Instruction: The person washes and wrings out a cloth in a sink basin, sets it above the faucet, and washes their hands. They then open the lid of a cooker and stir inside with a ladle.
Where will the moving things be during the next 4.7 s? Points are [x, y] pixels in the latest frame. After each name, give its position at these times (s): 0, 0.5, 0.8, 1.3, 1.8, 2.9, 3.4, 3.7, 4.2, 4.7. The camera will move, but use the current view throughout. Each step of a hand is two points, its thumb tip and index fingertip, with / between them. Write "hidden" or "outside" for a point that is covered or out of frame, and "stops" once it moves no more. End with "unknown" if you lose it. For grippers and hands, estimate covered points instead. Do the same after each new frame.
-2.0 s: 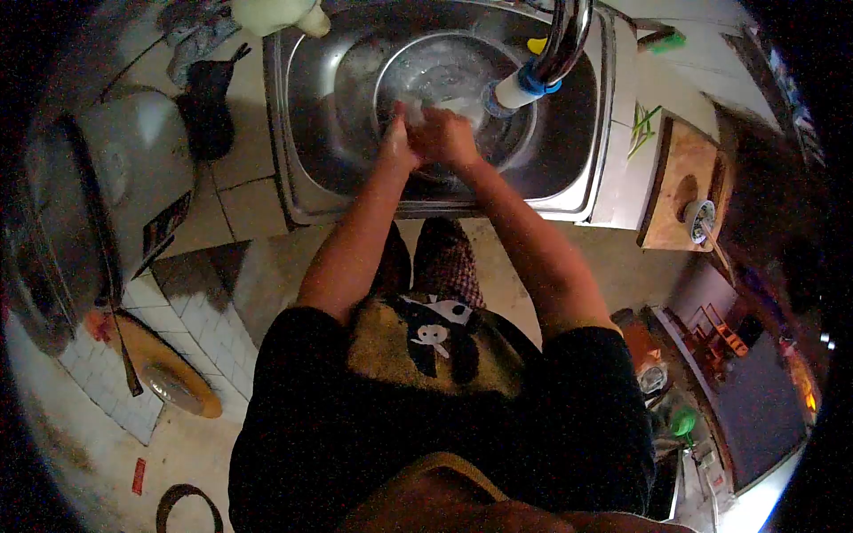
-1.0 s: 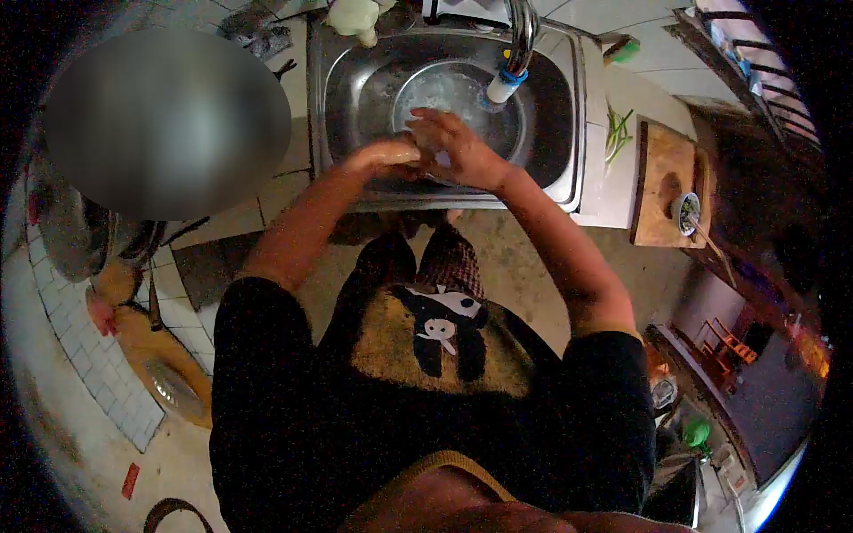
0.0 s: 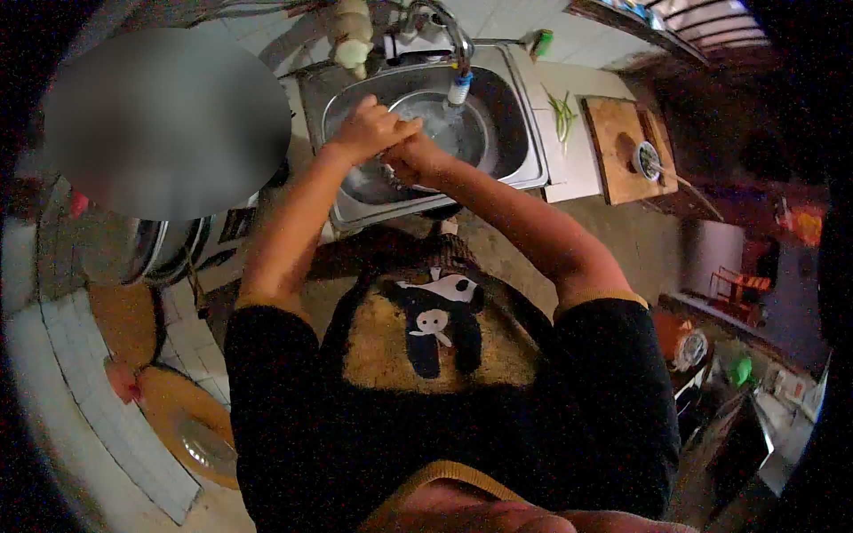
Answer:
white cloth: [395, 163] [429, 160] [439, 155] [460, 118] [507, 119] [530, 92] [517, 99] [519, 104] [522, 113] [521, 131]
left hand: [396, 128]/[419, 121] [425, 176]/[426, 140] [447, 159]/[433, 146] [426, 123]/[430, 115] [500, 108]/[505, 102] [511, 115]/[487, 80] [479, 115]/[465, 78] [474, 131]/[468, 96] [468, 136]/[465, 127] [506, 117]/[504, 111]
right hand: [387, 160]/[387, 156] [442, 170]/[443, 150] [465, 162]/[463, 155] [524, 143]/[524, 137] [534, 143]/[534, 128] [603, 78]/[584, 67] [580, 75]/[583, 56] [585, 91]/[581, 62] [585, 109]/[579, 76] [564, 108]/[556, 100]

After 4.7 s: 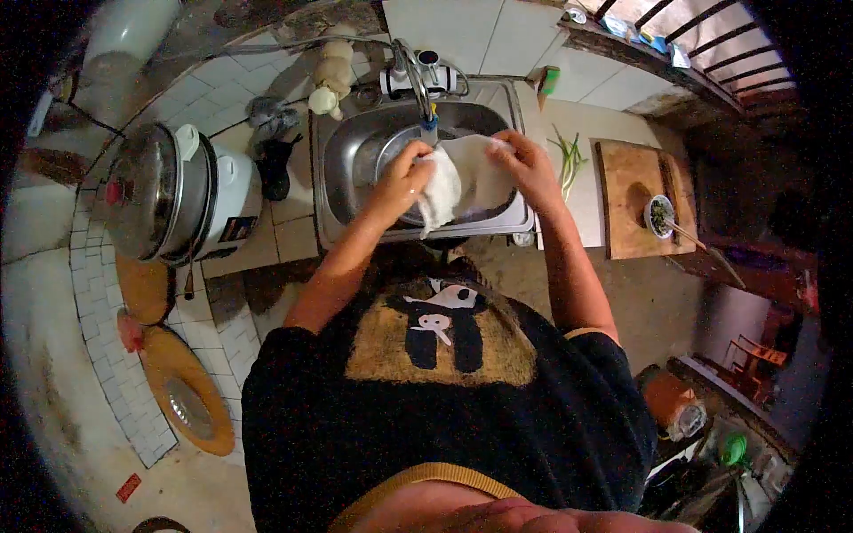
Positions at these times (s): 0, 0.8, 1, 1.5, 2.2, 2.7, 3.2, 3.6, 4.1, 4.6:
white cloth: [460, 177] [468, 44] [423, 45] [436, 62] [433, 61] [426, 63] [424, 59] stops
left hand: [432, 165]/[434, 158] [380, 126]/[387, 121] [387, 143]/[394, 138] [396, 156]/[402, 155] [392, 177]/[399, 175] [394, 175]/[401, 172] [394, 174]/[402, 172] [395, 166]/[401, 164] [424, 78]/[415, 58] [408, 59]/[408, 67]
right hand: [489, 154]/[491, 144] [476, 44]/[475, 33] [433, 61]/[428, 42] [467, 60]/[465, 53] [456, 130]/[455, 132] [440, 66]/[440, 59] [444, 44]/[446, 36] [442, 54]/[445, 42] [447, 58]/[446, 52] [447, 51]/[443, 43]

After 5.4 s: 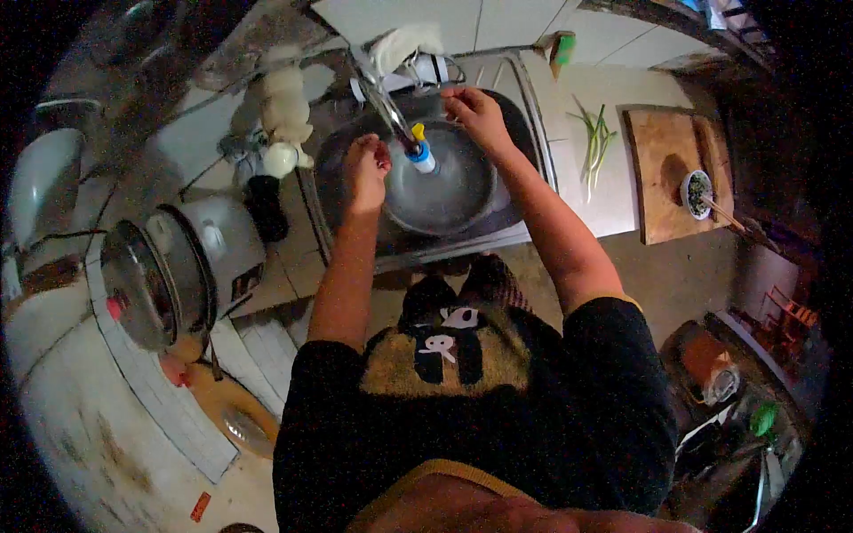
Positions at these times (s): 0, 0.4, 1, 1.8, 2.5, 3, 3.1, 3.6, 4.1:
round steel basin: [439, 179] [439, 179] [439, 179] [437, 169] [426, 176] [409, 191] [406, 186] [391, 196] [391, 196]
left hand: [373, 141]/[375, 141] [398, 183]/[401, 184] [379, 167]/[401, 154] [388, 184]/[368, 170] [374, 190]/[358, 175] [353, 214]/[349, 205] [358, 216]/[354, 208] [369, 267]/[379, 266] [349, 339]/[346, 323]
right hand: [453, 99]/[449, 96] [452, 155]/[457, 154] [394, 154]/[388, 169] [487, 150]/[492, 143] [482, 156]/[485, 146] [465, 164]/[468, 154] [466, 160]/[468, 148] [393, 258]/[391, 254] [361, 307]/[358, 295]

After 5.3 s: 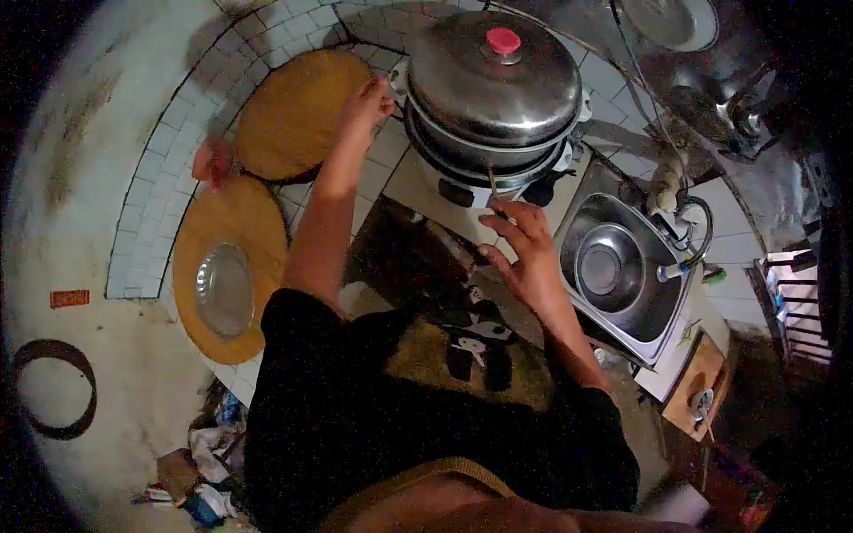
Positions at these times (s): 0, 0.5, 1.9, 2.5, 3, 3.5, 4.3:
steel cooker lid with red knob and steamer tier: [493, 80] [493, 83] [406, 77] [409, 77] stops
long-handled brass ladle: [494, 191] [486, 179] hidden [554, 163] [505, 164] [517, 164] [539, 168]
left hand: [384, 84]/[385, 84] [394, 77]/[394, 79] [311, 99]/[315, 103] [319, 95]/[326, 99] [313, 99]/[317, 102] [312, 98]/[317, 105] [305, 111]/[306, 113]
right hand: [496, 247]/[497, 219] [501, 215]/[497, 196] [529, 184]/[520, 170] [585, 158]/[576, 150] [525, 178]/[520, 175] [536, 224]/[535, 219] [545, 252]/[545, 245]

